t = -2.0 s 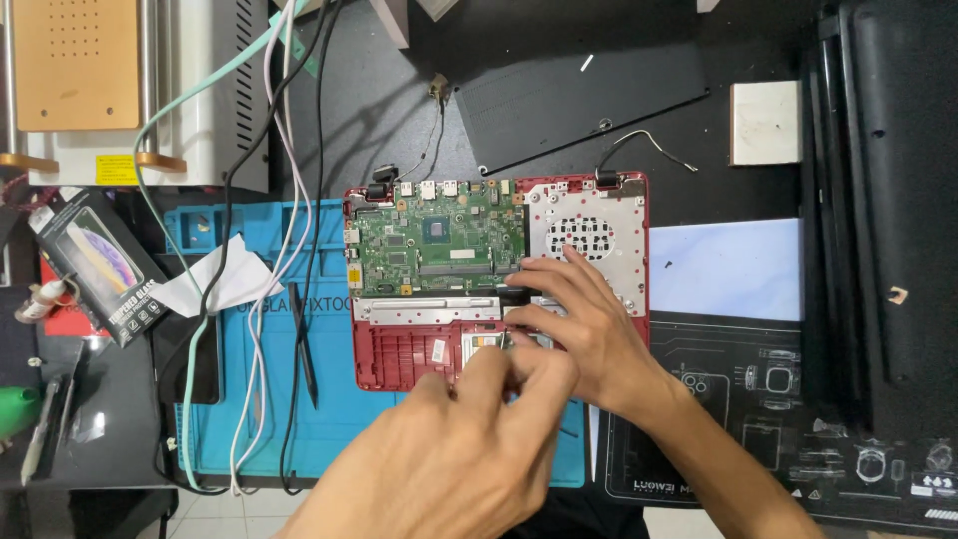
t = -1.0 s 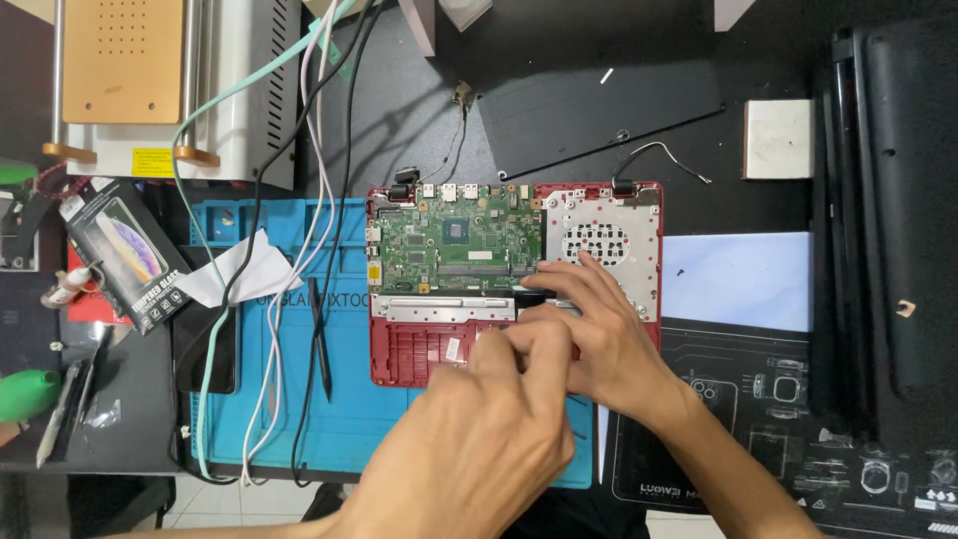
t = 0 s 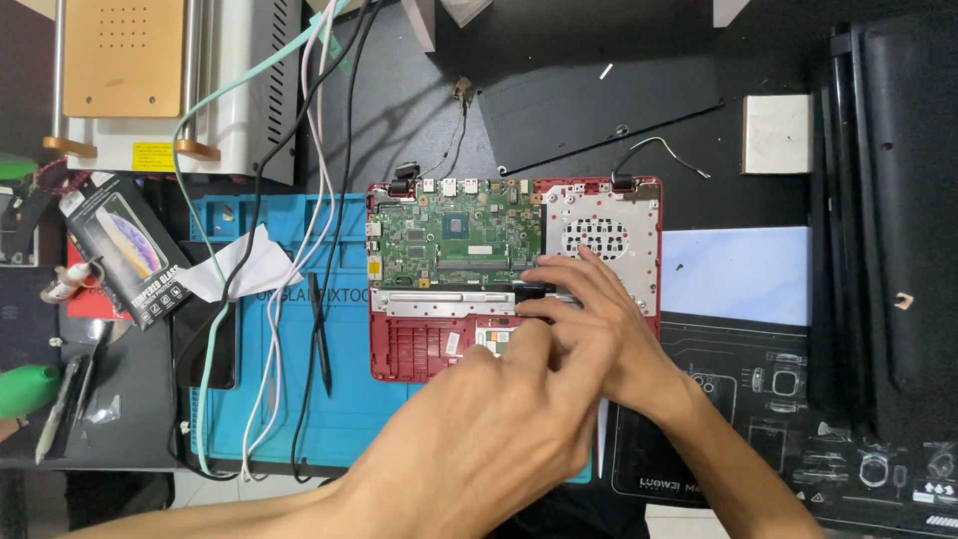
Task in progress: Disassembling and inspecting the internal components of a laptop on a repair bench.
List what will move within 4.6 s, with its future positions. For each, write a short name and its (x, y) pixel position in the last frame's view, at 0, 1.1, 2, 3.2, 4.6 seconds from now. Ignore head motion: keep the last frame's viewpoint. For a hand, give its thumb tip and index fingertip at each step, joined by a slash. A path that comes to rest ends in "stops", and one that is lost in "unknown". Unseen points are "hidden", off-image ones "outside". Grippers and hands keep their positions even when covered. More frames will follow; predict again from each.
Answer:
black-handled precision screwdriver: hidden hidden (332, 313) (352, 297) (352, 297)
left hand: (540, 408)/(513, 372) (458, 387)/(439, 379) (311, 358)/(309, 367) (376, 340)/(361, 314) (395, 346)/(369, 311)
right hand: (540, 348)/(526, 313) (541, 331)/(524, 291) (522, 336)/(517, 295) (657, 313)/(665, 277) (654, 328)/(671, 291)

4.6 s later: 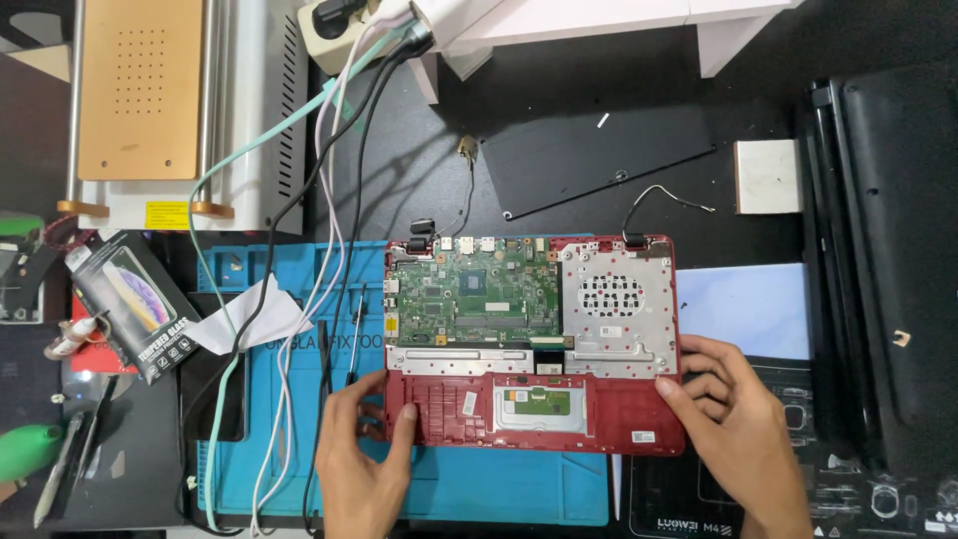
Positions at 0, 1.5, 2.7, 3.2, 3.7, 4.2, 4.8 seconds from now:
left hand: (408, 409)/(380, 373) (436, 436)/(387, 366) (437, 446)/(394, 369) (439, 405)/(431, 370) (513, 396)/(515, 365) (803, 402)/(815, 376) outside
right hand: (665, 383)/(678, 344) (668, 406)/(692, 344) (667, 413)/(690, 339) (701, 424)/(712, 362) (929, 384)/outside outside outside

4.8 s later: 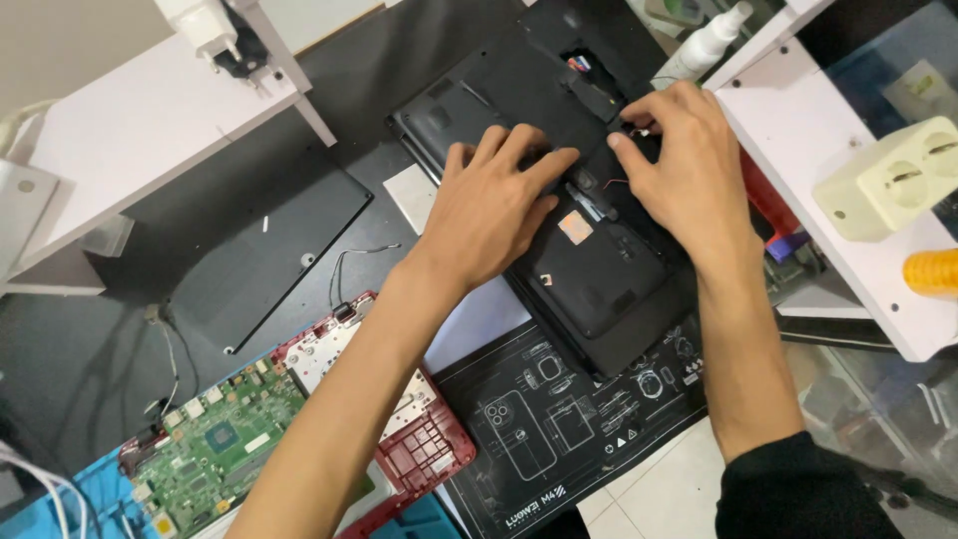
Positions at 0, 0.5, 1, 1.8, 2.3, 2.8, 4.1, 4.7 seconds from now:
black laptop speaker module: (584, 178) (572, 173) (505, 242) outside outside outside outside outside
black laptop speaker module: (611, 111) (606, 93) (611, 181) (343, 470) (304, 520) (405, 448) (374, 505) (375, 452)
left hand: (547, 205)/(570, 154) (520, 175)/(528, 147) (444, 263)/(426, 248) outside outside outside outside outside
right hand: (619, 140)/(630, 116) (624, 129)/(628, 124) (622, 212)/(624, 198) (329, 525)/(325, 492) outside (381, 507)/(378, 486) outside (306, 538)/(307, 505)

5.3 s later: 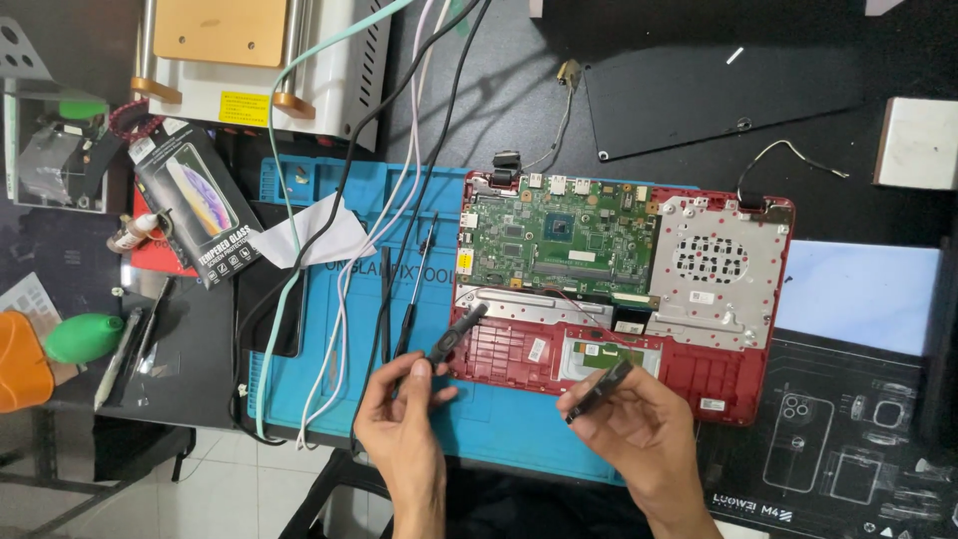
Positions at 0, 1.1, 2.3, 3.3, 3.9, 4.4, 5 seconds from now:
black laptop speaker module: (454, 335) (456, 329) (455, 344) (456, 329) (464, 331) (474, 324) (472, 325)
black laptop speaker module: (599, 391) (596, 431) (660, 524) (697, 428) (774, 374) (783, 378) (779, 383)
left hand: (420, 366)/(419, 354) (425, 366)/(422, 352) (447, 371)/(433, 342) (461, 355)/(441, 333) (468, 354)/(449, 331) (472, 347)/(458, 333) (469, 345)/(451, 335)
right hand: (577, 422)/(582, 392) (584, 444)/(585, 419) (656, 511)/(655, 499) (738, 442)/(736, 409) (778, 392)/(802, 371) (785, 391)/(808, 353) (784, 405)/(814, 373)

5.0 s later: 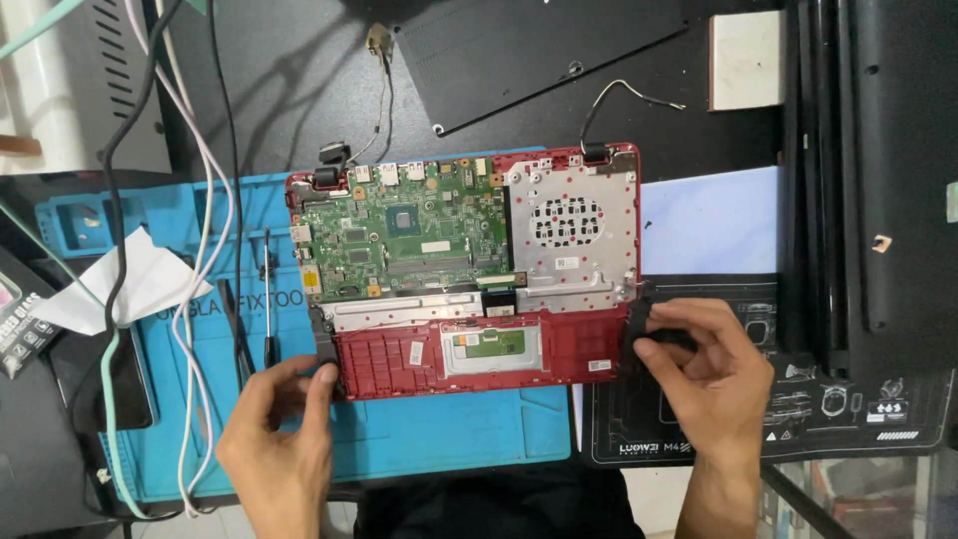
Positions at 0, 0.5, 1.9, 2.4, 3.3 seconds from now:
left hand: (325, 370)/(303, 363) (327, 372)/(305, 365) (327, 373)/(303, 366) (322, 372)/(303, 364) (322, 379)/(298, 322)
right hand: (645, 344)/(662, 308) (640, 342)/(656, 301) (618, 328)/(636, 292) (610, 327)/(630, 292) (627, 347)/(627, 282)

